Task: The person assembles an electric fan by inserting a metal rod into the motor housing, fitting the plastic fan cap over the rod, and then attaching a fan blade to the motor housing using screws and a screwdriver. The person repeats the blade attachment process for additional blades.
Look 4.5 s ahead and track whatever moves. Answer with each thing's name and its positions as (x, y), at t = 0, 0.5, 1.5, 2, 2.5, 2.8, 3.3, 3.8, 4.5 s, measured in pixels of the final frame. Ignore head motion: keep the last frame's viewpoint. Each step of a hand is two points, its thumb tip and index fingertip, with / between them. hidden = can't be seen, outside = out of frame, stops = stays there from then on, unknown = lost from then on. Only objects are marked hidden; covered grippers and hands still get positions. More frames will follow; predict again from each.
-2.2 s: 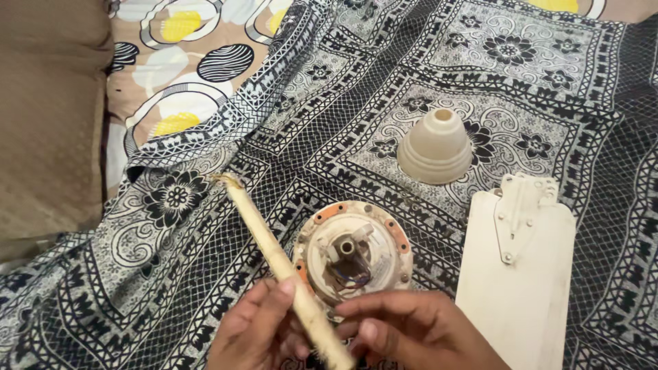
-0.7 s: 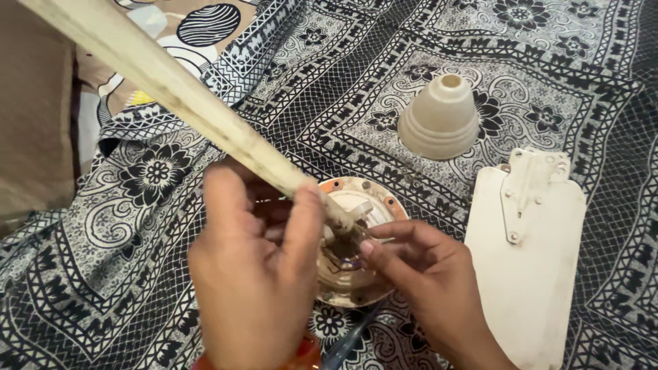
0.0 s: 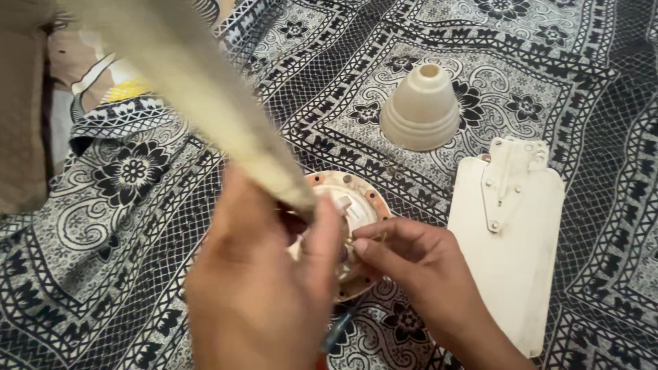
cream metal rod with yellow wires: (211, 98) (150, 131) (181, 252) (158, 234) (171, 263) (178, 252) (178, 237) (187, 236) (178, 248)
left hand: (323, 192)/(284, 164) (283, 185)/(244, 181) (279, 234)/(271, 223) (283, 231)/(271, 217) (290, 238)/(269, 219) (294, 235)/(279, 220) (307, 233)/(294, 224) (292, 232)/(280, 220) (282, 224)/(268, 217)
right hand: (362, 245)/(347, 241) (368, 234)/(353, 224) (383, 223)/(368, 225) (383, 240)/(367, 230) (390, 234)/(374, 227) (382, 240)/(374, 229) (379, 245)/(361, 245) (382, 233)/(379, 215) (346, 261)/(359, 219)

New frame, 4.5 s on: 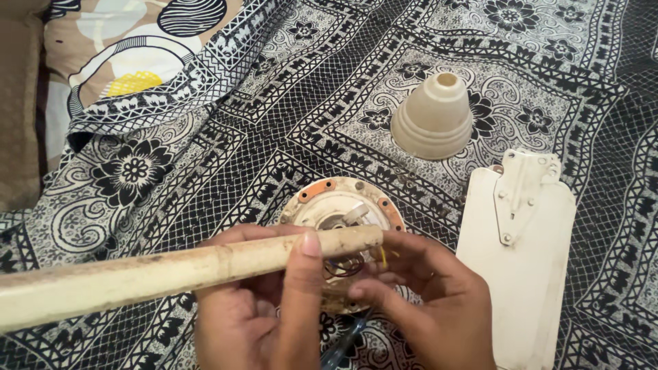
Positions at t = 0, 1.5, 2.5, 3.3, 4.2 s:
cream metal rod with yellow wires: (190, 269) (192, 257) (186, 238) (323, 220) (158, 165)
left hand: (304, 243)/(287, 235) (343, 248)/(336, 241) (301, 229)/(294, 222) (341, 278)/(315, 280) (225, 213)/(254, 229)
right hand: (365, 281)/(378, 235) (412, 238)/(399, 232) (415, 256)/(413, 226) (493, 212)/(479, 209) (385, 268)/(355, 236)

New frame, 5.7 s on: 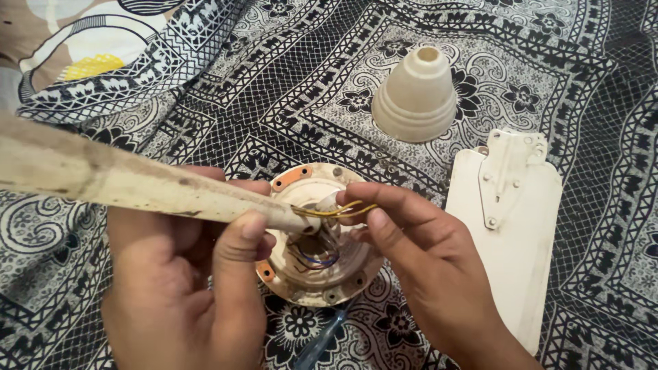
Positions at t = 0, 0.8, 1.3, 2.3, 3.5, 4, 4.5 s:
cream metal rod with yellow wires: (154, 187) (185, 107) (194, 105) (200, 102) (62, 164) stops
cream plastic cone fan cap: (415, 96) (415, 96) (415, 96) (415, 96) (415, 96) (436, 80) (438, 89)
left hand: (249, 208)/(207, 174) (308, 217)/(286, 184) (303, 220)/(291, 189) (316, 212)/(287, 185) (412, 242)/(406, 236) (490, 108)/(457, 38) (450, 97)/(433, 46)
right hand: (375, 214)/(348, 191) (373, 222)/(355, 201) (326, 266)/(338, 193) (338, 250)/(327, 210) (417, 232)/(396, 190) (468, 181)/(489, 118) (470, 165)/(462, 121)

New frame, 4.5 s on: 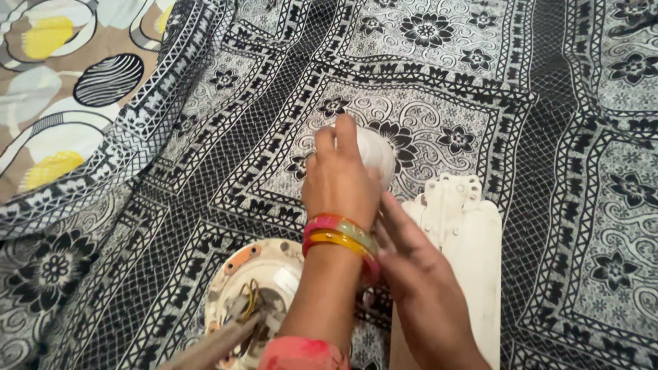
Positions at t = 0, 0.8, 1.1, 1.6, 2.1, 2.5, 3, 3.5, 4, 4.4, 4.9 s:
cream metal rod with yellow wires: (211, 349) (211, 349) (211, 349) (211, 349) (211, 349) (211, 349) (211, 349) outside outside hidden hidden
cream plastic cone fan cap: (365, 156) (357, 203) hidden hidden hidden hidden hidden hidden hidden hidden hidden
left hand: (373, 167)/(347, 124) (380, 254)/(345, 193) unknown
right hand: (385, 252)/(383, 196) (399, 242)/(418, 199) (471, 303)/(462, 202) unknown

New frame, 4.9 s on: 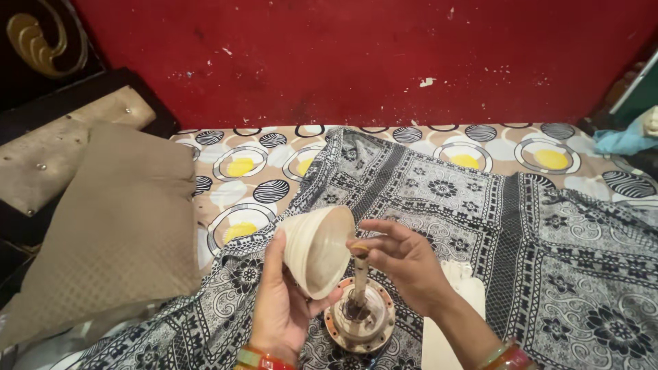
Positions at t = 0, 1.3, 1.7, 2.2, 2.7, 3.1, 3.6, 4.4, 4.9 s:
cream metal rod with yellow wires: (360, 277) (353, 229) (353, 229) (353, 229) hidden hidden hidden (373, 228) (365, 221)
cream plastic cone fan cap: (314, 249) (361, 243) (353, 253) (363, 249) (360, 250) (366, 249) (371, 251) (379, 244) (372, 244)
left hand: (275, 232)/(311, 232) (382, 262)/(345, 220) (367, 266)/(338, 226) (380, 264)/(350, 224) (377, 261)/(347, 222) (376, 258)/(349, 228) (391, 260)/(348, 225) (399, 229)/(375, 215) (385, 235)/(377, 215)
right hand: (369, 254)/(363, 226) (405, 234)/(399, 217) (359, 266)/(354, 232) (369, 252)/(367, 227) (364, 250)/(363, 224) (366, 248)/(364, 224) (365, 250)/(367, 226) (372, 257)/(362, 245) (348, 251)/(347, 230)

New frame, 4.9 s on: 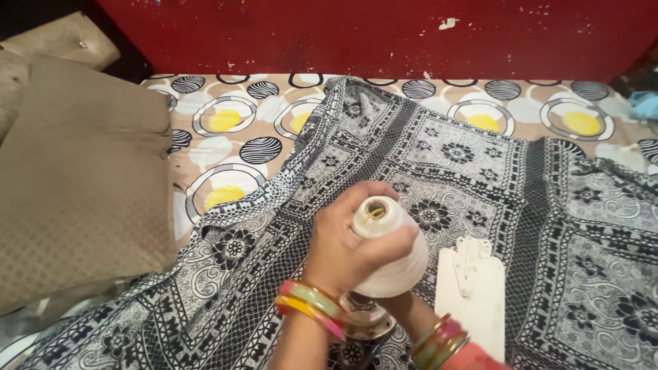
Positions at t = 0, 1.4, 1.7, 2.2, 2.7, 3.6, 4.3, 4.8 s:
cream metal rod with yellow wires: (376, 211) (394, 233) (379, 207) (365, 217) (342, 242) (410, 253) stops
cream plastic cone fan cap: (389, 247) (404, 269) (391, 252) (378, 271) (366, 285) (380, 270) (381, 292) (379, 293)
left hand: (408, 235)/(395, 204) (426, 250)/(401, 214) (414, 233)/(379, 206) (392, 247)/(366, 219) (377, 260)/(360, 246) (399, 279)/(380, 233) (389, 311)/(370, 277) (379, 298)/(382, 263)
right hand: (352, 246)/(350, 216) (395, 226)/(363, 213) (347, 241)/(346, 219) (347, 246)/(348, 222) (333, 275)/(338, 243) (393, 303)/(402, 254) (395, 315)/(395, 269) (392, 308)/(397, 269)

